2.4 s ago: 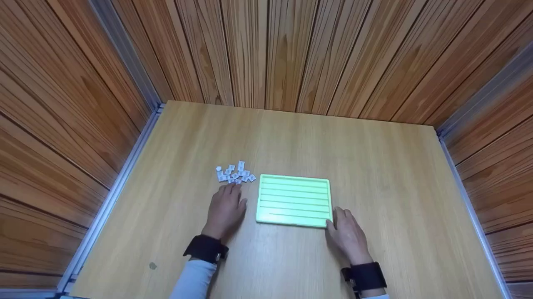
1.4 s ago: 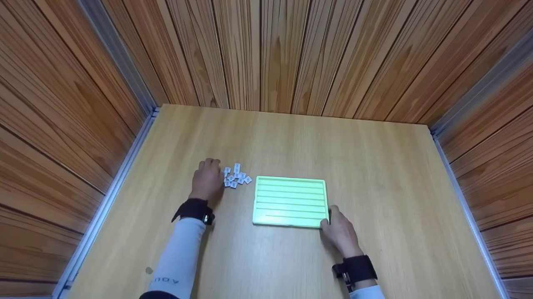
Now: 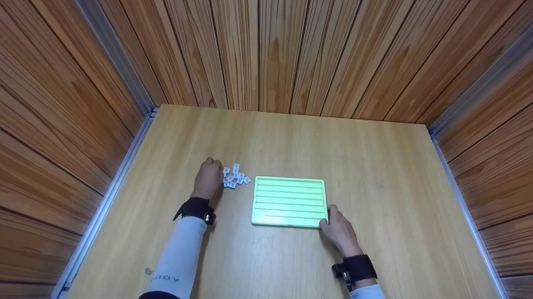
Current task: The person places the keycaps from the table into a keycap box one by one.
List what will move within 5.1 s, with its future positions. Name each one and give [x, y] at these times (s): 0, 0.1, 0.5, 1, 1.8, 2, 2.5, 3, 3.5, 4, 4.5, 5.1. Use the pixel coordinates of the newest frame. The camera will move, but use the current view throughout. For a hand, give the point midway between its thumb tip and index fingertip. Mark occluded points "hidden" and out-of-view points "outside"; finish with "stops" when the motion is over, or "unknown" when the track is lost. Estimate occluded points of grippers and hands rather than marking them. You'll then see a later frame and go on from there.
left hand: [225, 172] [228, 173] [239, 175] [250, 178] [267, 182] [267, 183] [266, 181] [266, 181] [265, 180] [244, 170] [218, 174] [219, 176]

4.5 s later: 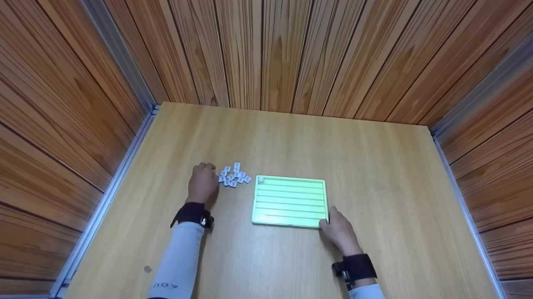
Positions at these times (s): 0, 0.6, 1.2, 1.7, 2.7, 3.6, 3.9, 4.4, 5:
small white keycap: hidden hidden hidden hidden [230, 173] [251, 177] [255, 177] [258, 177] hidden
left hand: [219, 173] [220, 175] [220, 178] [219, 175] [237, 174] [258, 178] [261, 179] [266, 177] [273, 179]

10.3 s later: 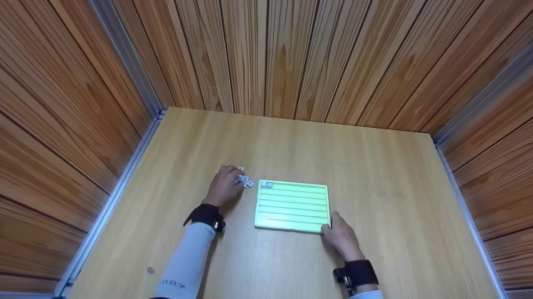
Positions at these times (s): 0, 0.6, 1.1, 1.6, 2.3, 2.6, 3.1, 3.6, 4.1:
small white keycap: [224, 182] [225, 182] [224, 182] [224, 183] [230, 179] [238, 179] [246, 180] [253, 181] hidden
left hand: [247, 180] [231, 182] [230, 184] [230, 185] [236, 182] [244, 180] [253, 182] [260, 183] [272, 183]

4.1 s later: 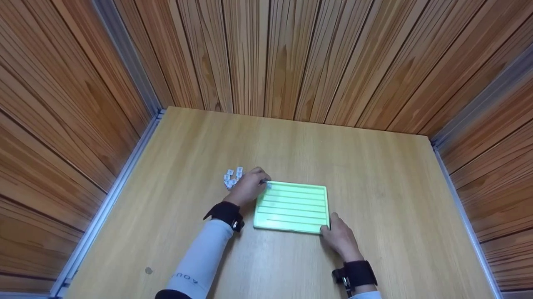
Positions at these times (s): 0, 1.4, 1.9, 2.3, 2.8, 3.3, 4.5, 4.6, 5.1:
left hand: [272, 183] [281, 187] [280, 187] [279, 187] [268, 181] [253, 179] [235, 185] [235, 185] [235, 190]

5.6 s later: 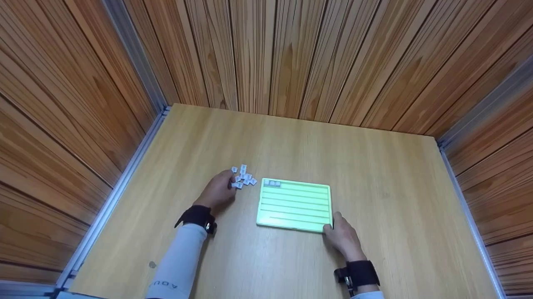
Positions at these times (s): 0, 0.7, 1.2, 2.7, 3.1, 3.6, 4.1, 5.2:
small white keycap: [234, 184] [237, 186] [240, 186] hidden hidden hidden hidden [283, 184]
left hand: [238, 187] [243, 189] [248, 190] [287, 181] [290, 183] [289, 184] [288, 185] [279, 179]

